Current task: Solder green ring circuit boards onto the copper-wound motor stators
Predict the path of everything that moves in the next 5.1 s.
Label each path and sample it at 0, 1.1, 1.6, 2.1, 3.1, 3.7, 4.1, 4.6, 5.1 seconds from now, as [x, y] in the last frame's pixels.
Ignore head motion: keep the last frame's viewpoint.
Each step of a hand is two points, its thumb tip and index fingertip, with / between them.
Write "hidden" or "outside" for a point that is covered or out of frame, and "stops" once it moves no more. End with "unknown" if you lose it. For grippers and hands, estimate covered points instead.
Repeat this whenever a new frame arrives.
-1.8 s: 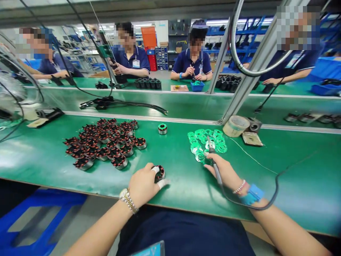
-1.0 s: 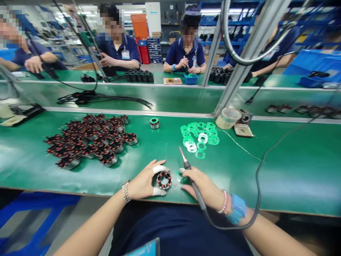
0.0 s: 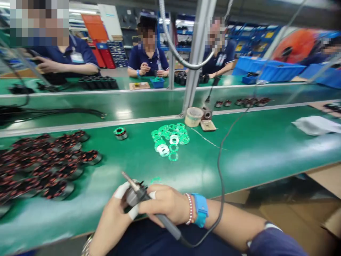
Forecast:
soldering iron: [155, 208] [178, 179] [181, 182] [180, 183] [205, 126] [175, 171] [178, 173] [167, 175] [157, 183]
copper-wound motor stator: [134, 197] [129, 193] [134, 191] [135, 191] [135, 192] [147, 188] [149, 189] [149, 190] [149, 192]
green ring circuit board: [156, 181] [156, 181] [156, 181] [156, 181] [156, 181] [165, 177] [167, 175] [158, 176] [153, 187]
left hand: [141, 202]/[134, 184] [137, 206]/[132, 184] [138, 200]/[135, 182] [138, 200]/[136, 182] [136, 199]/[135, 182] [148, 198]/[146, 179] [153, 200]/[149, 178] [156, 198]/[148, 179] [152, 200]/[149, 178]
right hand: [146, 212]/[143, 214] [174, 186]/[170, 177] [171, 185]/[166, 184] [170, 187]/[165, 185] [195, 122]/[196, 119] [165, 175]/[165, 167] [164, 172]/[167, 164] [154, 184]/[158, 168] [145, 202]/[144, 179]

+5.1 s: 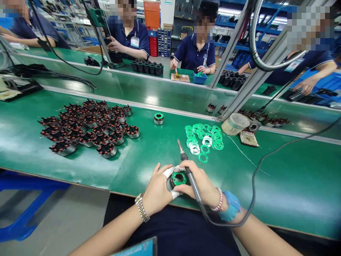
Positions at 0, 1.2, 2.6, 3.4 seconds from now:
soldering iron: [191, 178] [203, 180] [223, 191] [236, 172]
left hand: [178, 190]/[179, 169] [170, 184]/[170, 171] [179, 173]/[174, 177] [179, 173]/[174, 176]
right hand: [175, 189]/[179, 169] [183, 188]/[189, 171] [207, 187]/[200, 183] [219, 168]/[218, 162]

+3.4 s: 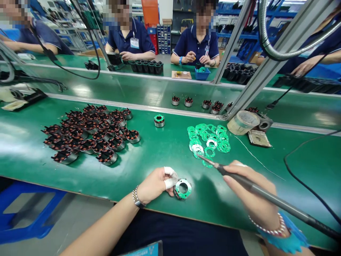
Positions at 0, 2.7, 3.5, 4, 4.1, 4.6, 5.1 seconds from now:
soldering iron: [245, 183] [250, 158] [203, 184] [203, 194] [198, 196] [194, 194] [226, 200]
copper-wound motor stator: [182, 190] [189, 168] [184, 181] [183, 187] [181, 188] [179, 188] [184, 186]
green ring circuit board: [183, 188] [188, 169] [184, 176] [183, 184] [181, 184] [180, 185] [185, 182]
pair of copper-wound stators: [182, 102] [162, 105] [137, 124] stops
left hand: [181, 181]/[176, 184] [153, 105]/[162, 108] [176, 187]/[180, 187] [180, 189]/[179, 186] [181, 190]/[179, 186] [182, 188]/[178, 186] [180, 183]/[177, 183]
right hand: [226, 177]/[224, 171] [240, 158]/[242, 153] [189, 183]/[186, 170] [190, 190]/[186, 182] [187, 189]/[182, 185] [186, 186]/[179, 184] [210, 195]/[203, 182]

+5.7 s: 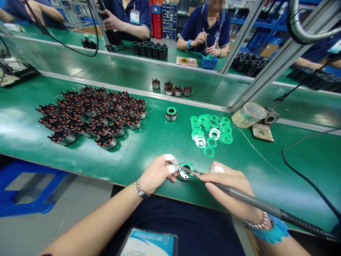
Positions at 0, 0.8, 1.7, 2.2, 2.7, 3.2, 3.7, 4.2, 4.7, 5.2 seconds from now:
soldering iron: [232, 192] [206, 177] [202, 177] [230, 196] [231, 211] [232, 198] [201, 182] [201, 182] [202, 182] [208, 181]
green ring circuit board: [185, 169] [186, 171] [186, 175] [188, 174] [189, 173] [188, 173] [187, 172] [187, 173] [187, 171] [193, 172]
left hand: [182, 168]/[179, 168] [176, 186]/[181, 187] [186, 171]/[184, 172] [183, 169]/[181, 170] [183, 169]/[181, 170] [183, 169]/[181, 170] [180, 171]/[182, 165] [177, 173]/[180, 172] [178, 185]/[183, 168] [176, 176]/[185, 171]
right hand: [209, 184]/[200, 180] [192, 178]/[187, 168] [189, 170]/[186, 163] [212, 187]/[207, 176] [212, 197]/[203, 190] [215, 190]/[210, 180] [188, 184]/[190, 169] [187, 184]/[189, 169] [188, 181]/[189, 167] [192, 181]/[196, 166]

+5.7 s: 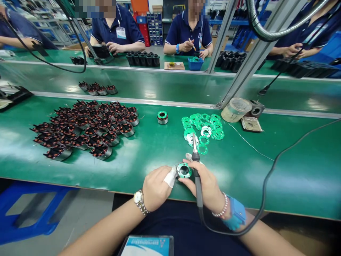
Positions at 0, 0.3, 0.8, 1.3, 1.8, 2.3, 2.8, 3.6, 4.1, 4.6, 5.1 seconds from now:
soldering iron: [198, 179] [198, 181] [200, 179] [197, 181] [229, 150] [248, 144] [225, 143] [203, 173] [198, 176] stops
copper-wound motor stator: [183, 172] [183, 173] [185, 176] [184, 175] [173, 135] [171, 94] [174, 85] [141, 92] stops
green ring circuit board: [184, 170] [184, 170] [186, 174] [185, 172] [174, 131] [171, 92] [175, 82] [140, 88] stops
stator topped with green board: [163, 117] [163, 117] [163, 117] [163, 117] [163, 117] [164, 96] [169, 81] [138, 87] stops
copper-wound motor stator: [126, 129] [126, 129] [126, 129] [126, 129] [126, 129] hidden hidden [138, 139] [167, 168] [169, 167] [169, 171]
green ring circuit board: [202, 149] [202, 149] [202, 149] [202, 149] [202, 149] [202, 149] [202, 149] [193, 166] [187, 170] stops
left hand: [173, 178]/[178, 172] [175, 185]/[180, 171] [173, 174]/[180, 170] [173, 178]/[179, 170] [171, 144]/[168, 121] [167, 110]/[167, 92] [172, 95]/[167, 81] [144, 141]/[141, 139] [155, 182]/[153, 160] [168, 177]/[166, 152] [173, 182]/[171, 162]
right hand: [183, 180]/[187, 166] [184, 178]/[186, 167] [186, 181]/[187, 166] [183, 181]/[185, 166] [214, 142]/[217, 137] [233, 135]/[231, 133] [216, 141]/[213, 136] [197, 171]/[192, 163] [192, 176]/[187, 167] [185, 167]/[181, 166] [186, 170]/[184, 166]

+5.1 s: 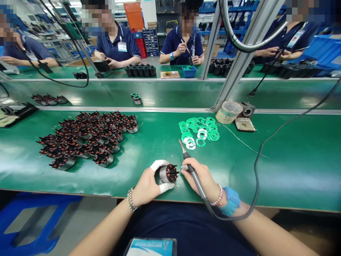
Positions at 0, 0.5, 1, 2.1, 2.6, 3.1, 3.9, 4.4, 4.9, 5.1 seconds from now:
soldering iron: [195, 176] [218, 180] [218, 180] [220, 183] [219, 183] [220, 180] [219, 184] [239, 158] [238, 152] [205, 181]
left hand: [173, 184]/[170, 165] [170, 182]/[171, 164] stops
right hand: [185, 172]/[182, 167] [202, 176]/[197, 170] [203, 179]/[197, 177] [203, 181]/[196, 178] [203, 181]/[196, 178] [204, 178]/[199, 174] [203, 182]/[195, 178] [223, 153]/[220, 148] [221, 143]/[219, 139] [197, 179]/[190, 173]

